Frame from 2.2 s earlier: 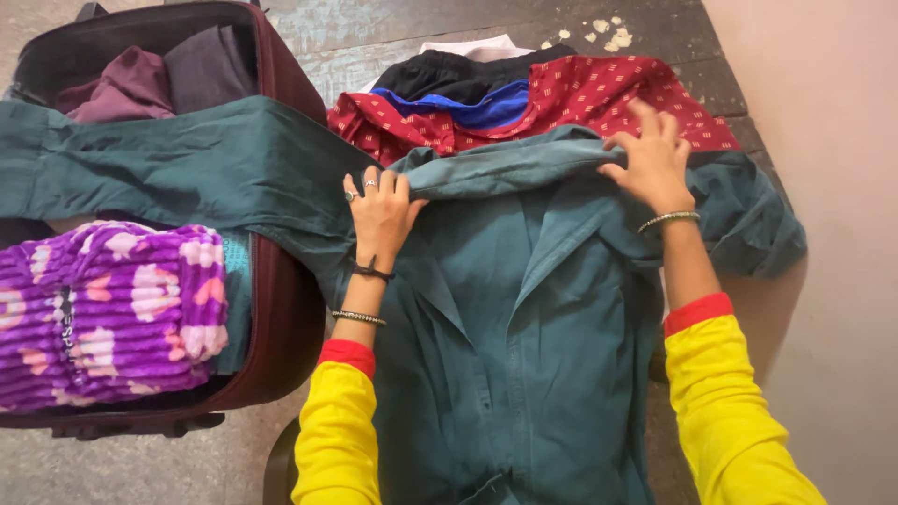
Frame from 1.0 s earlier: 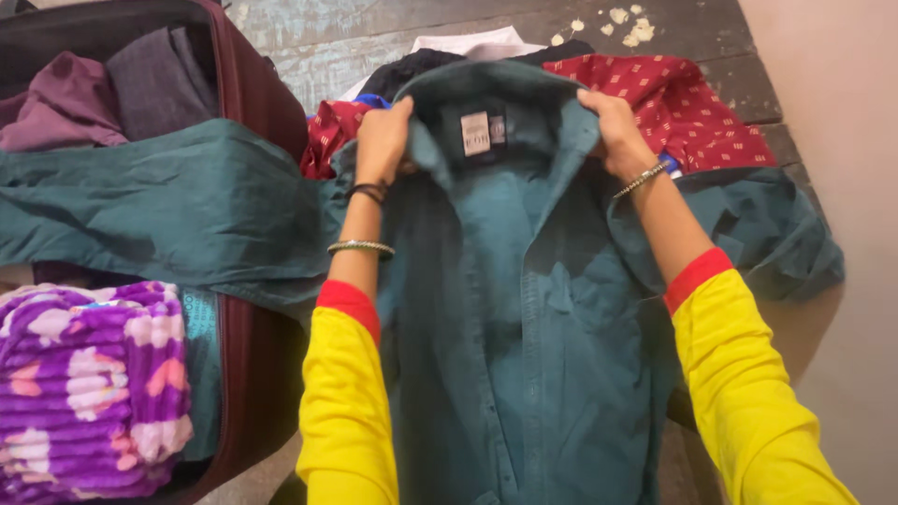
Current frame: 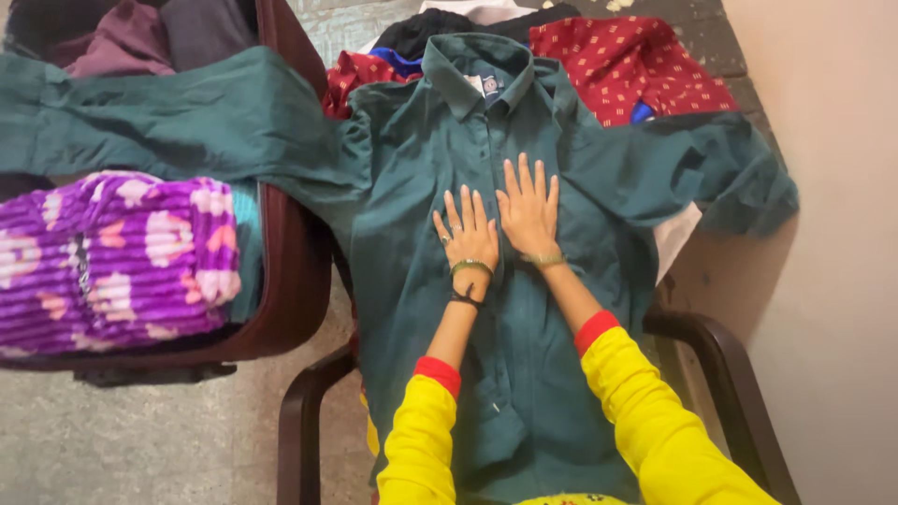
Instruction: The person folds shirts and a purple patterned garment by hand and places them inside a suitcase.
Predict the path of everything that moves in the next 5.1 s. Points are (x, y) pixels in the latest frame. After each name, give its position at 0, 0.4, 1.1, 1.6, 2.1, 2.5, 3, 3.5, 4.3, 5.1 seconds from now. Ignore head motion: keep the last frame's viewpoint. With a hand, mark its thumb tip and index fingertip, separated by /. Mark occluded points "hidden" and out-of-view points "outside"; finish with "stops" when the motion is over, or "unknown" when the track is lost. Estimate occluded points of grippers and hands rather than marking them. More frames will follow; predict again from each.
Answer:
dark teal button-up shirt: (498, 252) (499, 265) (507, 293) (506, 299) (515, 313) (510, 311) (508, 313) (506, 307) (513, 296) (506, 302)
left hand: (494, 224)/(476, 194) (506, 308)/(488, 275) (516, 398)/(502, 366) (524, 426)/(527, 406) outside/(573, 487) outside (532, 460)/(504, 409) (528, 452)/(503, 405) (549, 447)/(547, 428) (501, 215)/(511, 181)
right hand: (500, 196)/(510, 163) (502, 290)/(521, 244) (514, 376)/(532, 338) (524, 394)/(530, 377) (568, 375)/(566, 355) (497, 422)/(489, 410) (498, 429)/(495, 411) (539, 418)/(555, 384) (508, 402)/(520, 389) (514, 415)/(504, 395)

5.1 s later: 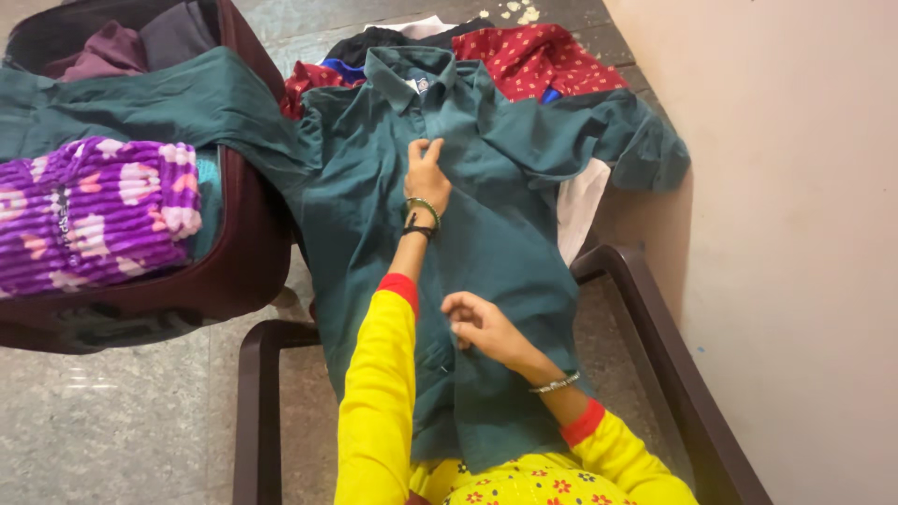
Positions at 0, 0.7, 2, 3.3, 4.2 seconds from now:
dark teal button-up shirt: (442, 241) (433, 233) (433, 215) (422, 189) (405, 225)
left hand: (435, 177)/(439, 146) (455, 211)/(435, 200) (564, 132)/(562, 129) (459, 36)/(462, 23) (467, 251)/(444, 220)
right hand: (453, 329)/(444, 314) (512, 289)/(516, 275) (550, 283)/(576, 259) (424, 310)/(425, 238) (526, 122)/(543, 113)

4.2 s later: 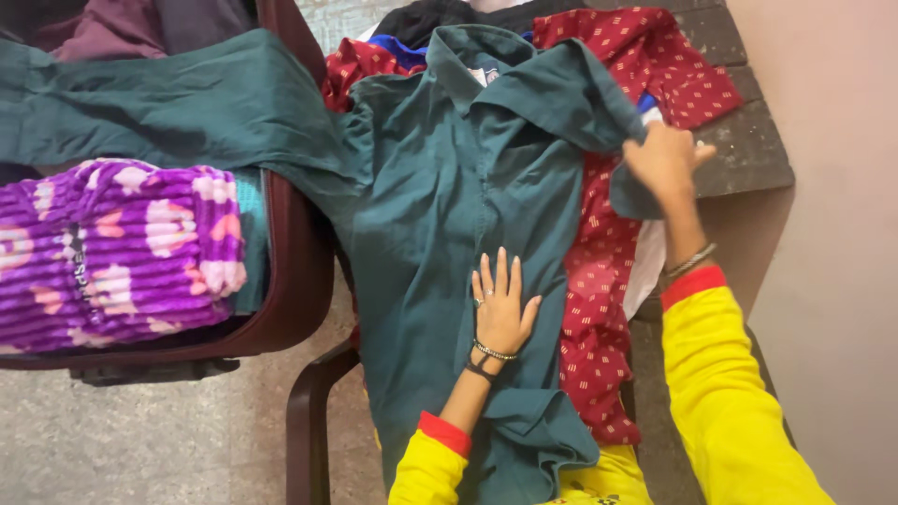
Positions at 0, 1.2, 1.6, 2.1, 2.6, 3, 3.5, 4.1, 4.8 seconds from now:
dark teal button-up shirt: (463, 252) (462, 244) (465, 237) (463, 235) (470, 251) (480, 250) (472, 275) (475, 271) (480, 278)
left hand: (538, 298)/(514, 258) (538, 295)/(514, 257) (537, 294)/(513, 256) (537, 296)/(514, 256) (567, 387)/(542, 328) (587, 434)/(574, 406) (516, 489)/(524, 439) (475, 415)/(461, 346) (487, 478)/(492, 418)
right hand: (626, 141)/(647, 131) (562, 106)/(544, 80) (595, 64)/(603, 47) (582, 79)/(579, 64) (570, 319)/(557, 270) (596, 447)/(576, 395) (566, 504)/(541, 439) outside/(536, 470) outside/(577, 475)

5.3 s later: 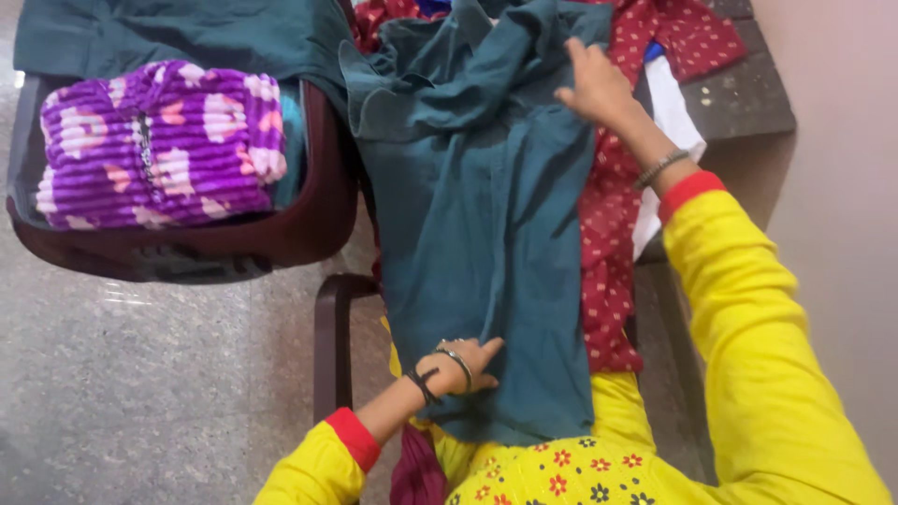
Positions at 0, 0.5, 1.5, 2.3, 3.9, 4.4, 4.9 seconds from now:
dark teal button-up shirt: (481, 196) (482, 193) (478, 199) (482, 199) (479, 199) (486, 203) (488, 220)
left hand: (494, 385)/(498, 341) (488, 381)/(498, 341) (490, 364)/(499, 337) (437, 252)/(433, 246) unknown
right hand: (559, 97)/(571, 45) (545, 24)/(552, 20) (572, 30)/(586, 24) (503, 111)/(514, 73) (513, 100)/(520, 70) (530, 117)/(531, 88) (564, 78)/(584, 55)

